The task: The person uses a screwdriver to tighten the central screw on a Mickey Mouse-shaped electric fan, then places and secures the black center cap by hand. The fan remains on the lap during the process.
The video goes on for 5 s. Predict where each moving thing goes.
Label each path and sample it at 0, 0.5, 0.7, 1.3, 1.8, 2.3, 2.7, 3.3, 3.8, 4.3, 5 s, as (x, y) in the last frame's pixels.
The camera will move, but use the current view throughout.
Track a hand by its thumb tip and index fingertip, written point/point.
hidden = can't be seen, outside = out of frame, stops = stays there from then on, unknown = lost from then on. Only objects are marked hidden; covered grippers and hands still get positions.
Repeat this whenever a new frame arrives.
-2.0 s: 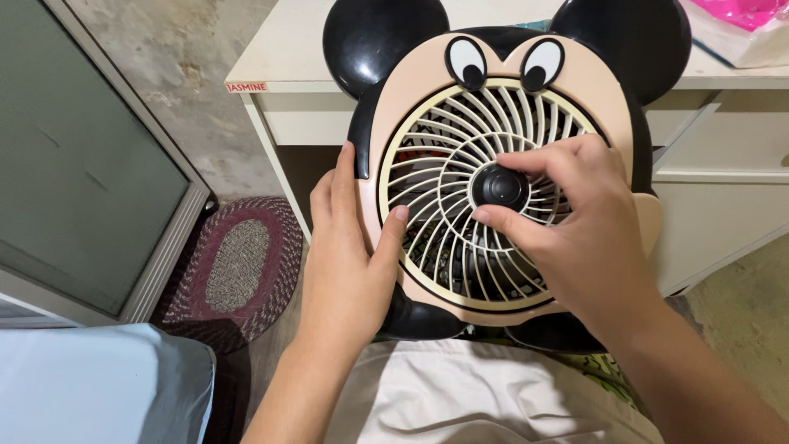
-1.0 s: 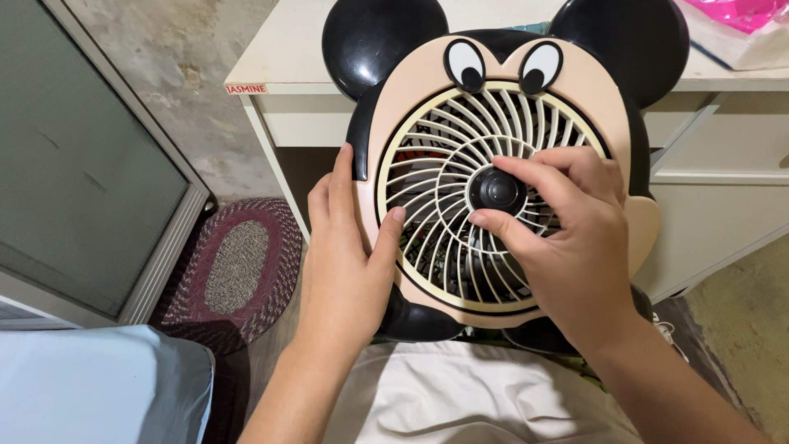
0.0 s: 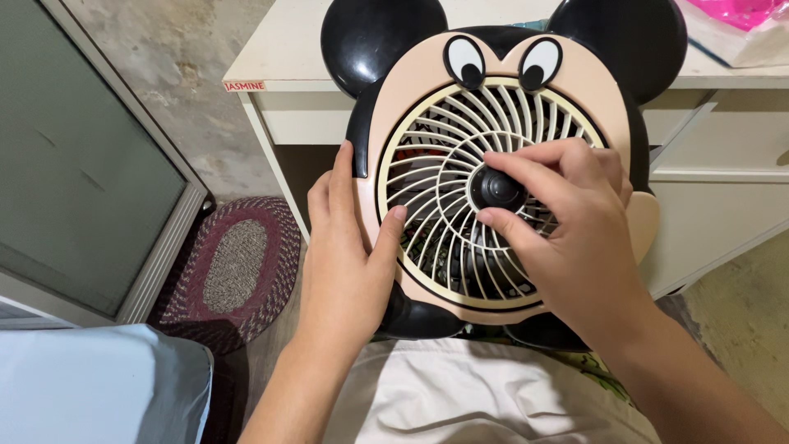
pink tissue pack: (742, 25) (742, 25) (742, 25) (742, 25) (742, 25) (742, 25) (742, 25) outside outside outside outside
left hand: (397, 210)/(340, 144) (395, 210)/(338, 144) (395, 210)/(339, 143) (381, 194)/(321, 155) (368, 138)/(360, 164) (381, 122)/(374, 154) (376, 127)/(371, 160) (378, 128)/(373, 156) (379, 129)/(376, 158) (376, 136)/(370, 165) (380, 140)/(339, 107)
right hand: (481, 217)/(491, 161) (481, 212)/(489, 168) (481, 212)/(489, 166) (624, 155)/(657, 128) (653, 135)/(613, 156) (712, 106)/(694, 113) outside/(753, 12) (728, 39)/(736, 8) (759, 61)/(781, 41) (754, 124)/(774, 111) (542, 180)/(564, 126)

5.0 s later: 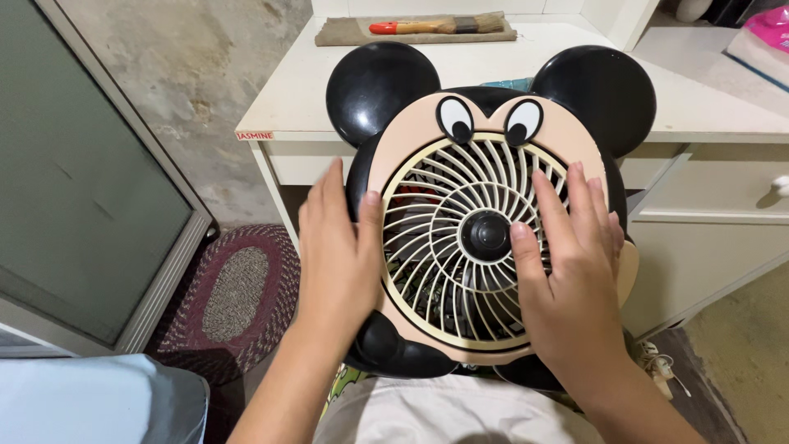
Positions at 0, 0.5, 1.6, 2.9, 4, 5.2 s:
Mickey Mouse electric fan: (487, 231) (483, 228) (536, 201) (608, 142) (618, 90) (611, 95)
left hand: (373, 189)/(338, 156) (472, 251)/(450, 183) (414, 173)/(397, 147) (504, 99)/(510, 66) (512, 62)/(506, 23) (506, 64)/(497, 21)
right hand: (521, 226)/(540, 177) (489, 235)/(502, 179) (686, 216)/(674, 205) outside (766, 117)/outside (753, 122)/outside

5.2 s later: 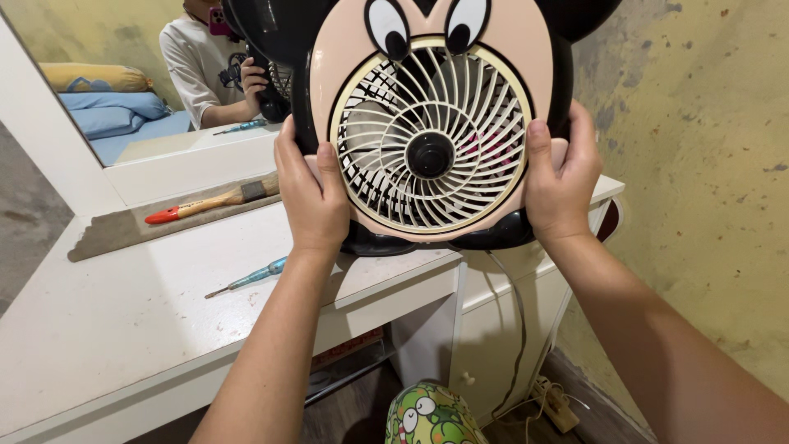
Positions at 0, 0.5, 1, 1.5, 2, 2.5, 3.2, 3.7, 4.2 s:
Mickey Mouse electric fan: (432, 133) (435, 128) (496, 162) stops
left hand: (324, 140)/(297, 113) (332, 143)/(292, 113) (469, 196)/(430, 126) (587, 242)/(556, 165) (633, 258)/(596, 185) (752, 289)/(714, 200) unknown
right hand: (535, 121)/(549, 99) (539, 122)/(564, 83) (610, 192)/(642, 141) (722, 231)/(764, 150) (746, 243)/outside outside unknown

